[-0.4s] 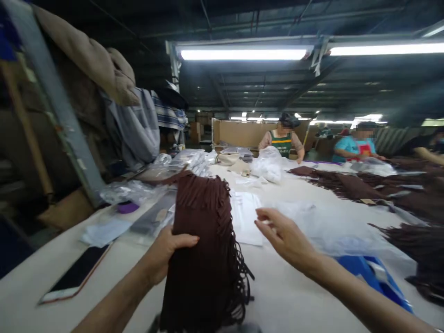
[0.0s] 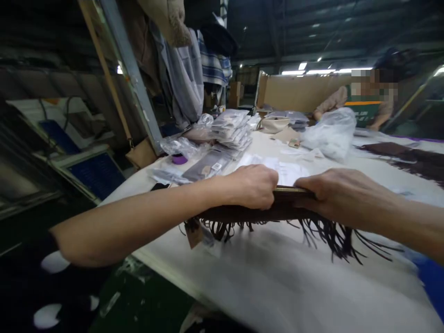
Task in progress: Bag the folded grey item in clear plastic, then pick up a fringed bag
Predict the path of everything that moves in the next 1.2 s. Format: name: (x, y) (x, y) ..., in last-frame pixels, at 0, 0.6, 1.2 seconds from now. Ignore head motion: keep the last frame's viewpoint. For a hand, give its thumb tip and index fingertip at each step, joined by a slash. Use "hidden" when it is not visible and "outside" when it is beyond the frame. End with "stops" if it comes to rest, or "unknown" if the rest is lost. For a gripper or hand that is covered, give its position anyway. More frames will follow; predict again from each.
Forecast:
dark brown fringed bag: (277, 209) (235, 263) (268, 218)
left hand: (258, 208)/(260, 202) (197, 219)/(199, 226) (215, 186)/(218, 187)
right hand: (291, 204)/(291, 195) (258, 273)/(263, 283) (307, 215)/(312, 218)

